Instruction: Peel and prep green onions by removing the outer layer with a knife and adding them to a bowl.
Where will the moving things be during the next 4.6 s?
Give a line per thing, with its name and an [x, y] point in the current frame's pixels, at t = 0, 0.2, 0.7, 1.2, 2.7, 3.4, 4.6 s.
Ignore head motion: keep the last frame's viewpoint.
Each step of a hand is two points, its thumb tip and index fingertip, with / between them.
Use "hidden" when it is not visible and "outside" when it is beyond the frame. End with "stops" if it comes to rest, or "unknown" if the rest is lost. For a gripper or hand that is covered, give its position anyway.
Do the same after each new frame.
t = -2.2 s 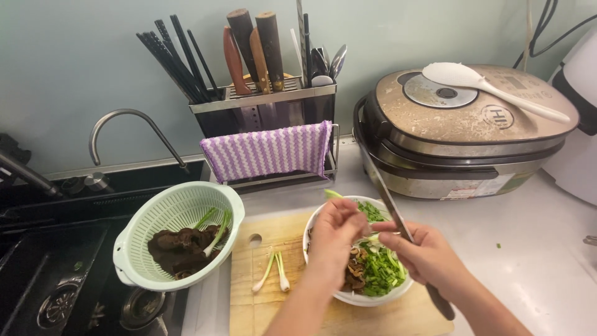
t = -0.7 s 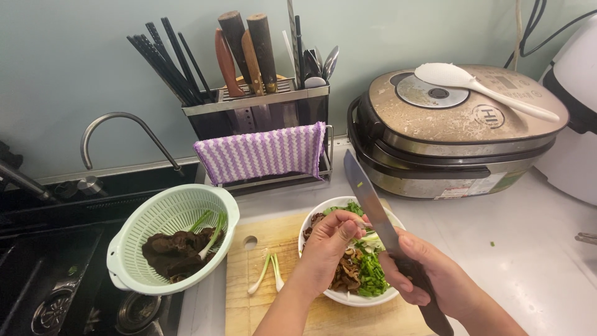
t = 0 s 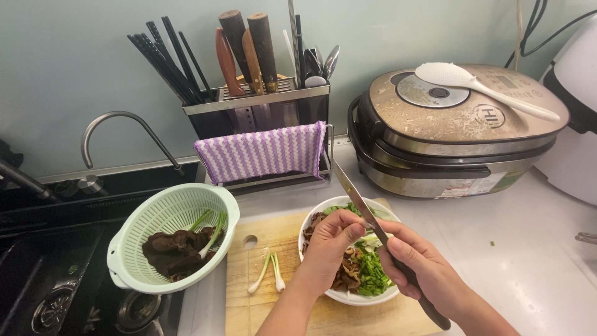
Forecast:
dark-handled kitchen knife: [388, 245] [385, 241] [382, 243] [367, 220] [401, 249] [407, 235] [387, 246]
green onion stalk: [277, 273] [277, 273] [277, 273] [277, 273] [277, 273] hidden [355, 230]
left hand: [360, 227]/[360, 226] [361, 227]/[361, 226] [367, 234]/[366, 234] [368, 227]/[370, 226] [357, 243]/[362, 225] [288, 288]/[279, 269] [354, 228]/[356, 231]
right hand: [395, 238]/[369, 223] [394, 237]/[368, 230] [389, 234]/[371, 233] [385, 234]/[366, 215] [398, 223]/[388, 250] [399, 215]/[385, 219] [391, 236]/[366, 232]

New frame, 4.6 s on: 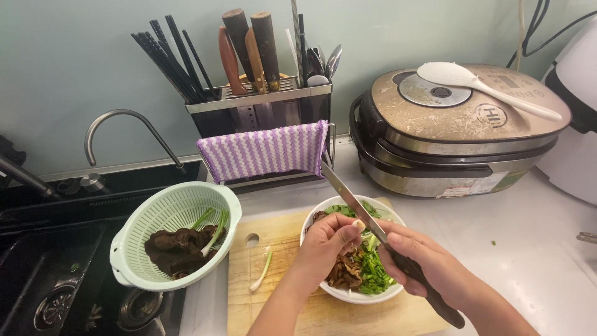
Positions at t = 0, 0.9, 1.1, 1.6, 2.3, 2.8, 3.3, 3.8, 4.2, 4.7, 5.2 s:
dark-handled kitchen knife: [389, 244] [378, 225] [371, 231] [375, 235] [421, 231] [404, 243] [398, 250] [393, 248] [384, 243] [414, 243] [405, 224]
green onion stalk: [357, 227] [378, 228] [363, 222] [368, 218] [298, 214] [357, 225] [365, 228] [371, 229] [373, 223] [325, 209] [353, 223]
left hand: [356, 225]/[358, 229] [367, 213]/[378, 205] [357, 221]/[372, 209] [363, 223]/[375, 208] [285, 204]/[309, 204] [353, 224]/[362, 233] [361, 229]/[366, 232] [368, 231]/[372, 228] [368, 223]/[377, 210] [335, 206]/[345, 214] [352, 223]/[361, 229]
right hand: [393, 233]/[368, 229] [389, 228]/[372, 212] [377, 232]/[360, 213] [382, 226]/[363, 218] [425, 216]/[422, 248] [405, 220]/[380, 222] [400, 229]/[369, 236] [399, 230]/[380, 242] [390, 223]/[365, 223] [412, 216]/[402, 235] [392, 235]/[396, 236]

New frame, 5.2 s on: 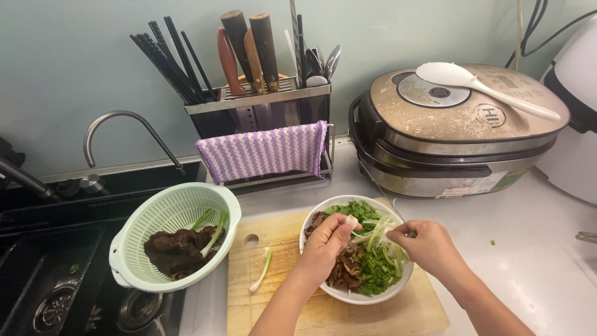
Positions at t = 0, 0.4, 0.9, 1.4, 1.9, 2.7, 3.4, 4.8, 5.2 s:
dark-handled kitchen knife: [403, 224] [393, 246] [390, 249] [388, 246] [376, 243] [388, 244] [411, 244] [394, 248] [385, 243]
green onion stalk: [351, 223] [360, 225] [360, 224] [367, 229] [368, 225] [365, 216] [337, 211] [365, 228] [371, 235]
left hand: [350, 224]/[359, 230] [356, 228]/[362, 231] [361, 229]/[363, 225] [363, 230]/[365, 232] [365, 225]/[370, 205] [353, 218]/[365, 231] [348, 222]/[332, 231] [365, 232]/[367, 236] [371, 235]/[371, 238]
right hand: [390, 235]/[395, 236] [397, 230]/[366, 226] [394, 235]/[366, 226] [390, 229]/[374, 241] [382, 230]/[359, 234] [385, 230]/[371, 214] [399, 223]/[398, 209] [398, 226]/[372, 241] [391, 228]/[376, 239]

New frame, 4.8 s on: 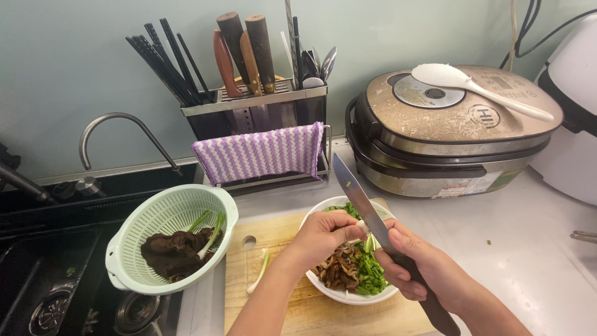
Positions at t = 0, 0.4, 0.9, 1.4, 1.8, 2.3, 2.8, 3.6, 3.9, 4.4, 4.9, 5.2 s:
dark-handled kitchen knife: [391, 246] [382, 242] [396, 223] [400, 229] [430, 220] [409, 234] [413, 220] [396, 242] [404, 239] [401, 251] [395, 249] [387, 240]
green onion stalk: [362, 227] [368, 234] [372, 205] [379, 222] [382, 211] [375, 227] hidden hidden hidden hidden hidden hidden
green onion stalk: [261, 273] [261, 273] [261, 273] [261, 273] [261, 273] [261, 273] [268, 258] [370, 220] [363, 219] [368, 233] [367, 234] [373, 235]
left hand: [362, 231]/[364, 235] [368, 234]/[368, 236] [387, 215]/[354, 213] [384, 223]/[379, 225] [362, 222]/[358, 230] [359, 230]/[357, 227] [257, 277]/[257, 257] [364, 220]/[365, 214] [361, 226]/[364, 225] [359, 233]/[363, 234] [362, 235]/[366, 233] [370, 232]/[372, 229]
right hand: [394, 224]/[369, 240] [387, 227]/[373, 238] [400, 207]/[390, 210] [408, 213]/[394, 225] [433, 204]/[427, 215] [409, 217]/[407, 238] [398, 217]/[399, 208] [405, 231]/[371, 220] [413, 224]/[377, 218] [409, 236]/[376, 253] [400, 242]/[376, 242] [396, 234]/[377, 230]

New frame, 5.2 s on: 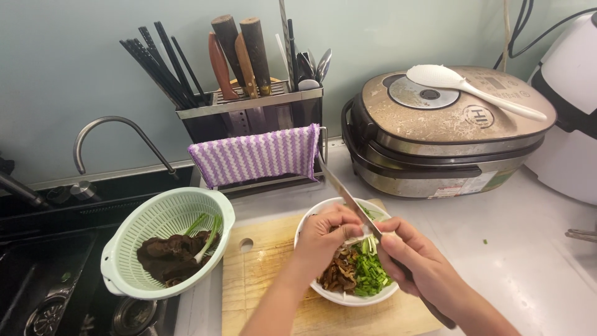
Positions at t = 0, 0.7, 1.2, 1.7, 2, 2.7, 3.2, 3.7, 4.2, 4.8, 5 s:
dark-handled kitchen knife: [382, 241] [379, 229] [414, 224] [400, 229] [407, 234] [397, 252] [391, 253] [387, 237] [375, 233] stops
green onion stalk: [368, 236] [373, 217] [344, 211] [314, 214] [337, 233] [364, 233] [369, 241] [378, 213] [378, 212] [375, 208] [369, 212]
left hand: [365, 233]/[367, 231] [375, 224]/[382, 223] [335, 221]/[339, 216] [297, 199]/[313, 198] [335, 215]/[356, 213] [361, 235]/[366, 235] [366, 244]/[370, 237] [373, 227]/[372, 224] [367, 230]/[371, 226] [361, 222]/[368, 222] [362, 224]/[369, 219]
right hand: [392, 235]/[373, 231] [386, 233]/[371, 220] [417, 213]/[397, 206] [386, 233]/[385, 231] [394, 222]/[397, 214] [403, 237]/[368, 238] [398, 244]/[377, 245] [394, 231]/[377, 222] [381, 240]/[365, 218] [372, 241]/[373, 198] [374, 238]/[372, 202]

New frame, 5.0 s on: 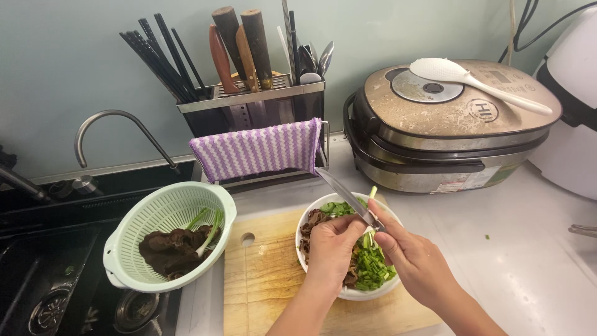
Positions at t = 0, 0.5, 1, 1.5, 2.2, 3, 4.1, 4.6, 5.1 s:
dark-handled kitchen knife: [378, 227] [434, 218] [410, 237] [435, 222] [399, 220] [402, 226] [374, 220] [400, 246] [361, 225]
green onion stalk: [370, 207] [338, 201] [370, 221] hidden hidden hidden hidden hidden hidden
green onion stalk: [212, 234] [212, 234] [212, 234] [212, 234] [323, 192] [367, 222] [359, 219] [357, 204] [360, 208]
left hand: [363, 220]/[370, 215] [329, 211]/[332, 216] [356, 233]/[360, 217] [314, 201]/[315, 201] [324, 180]/[326, 186] [362, 226]/[368, 228] [376, 217]/[374, 204] [350, 209]/[357, 206] [349, 211]/[360, 207]
right hand: [375, 234]/[373, 198] [436, 200]/[416, 190] [407, 220]/[407, 242] [412, 225]/[421, 226] [373, 222]/[369, 216] [411, 209]/[375, 204] [382, 223]/[364, 211] [398, 218]/[378, 209] [375, 237]/[365, 211]

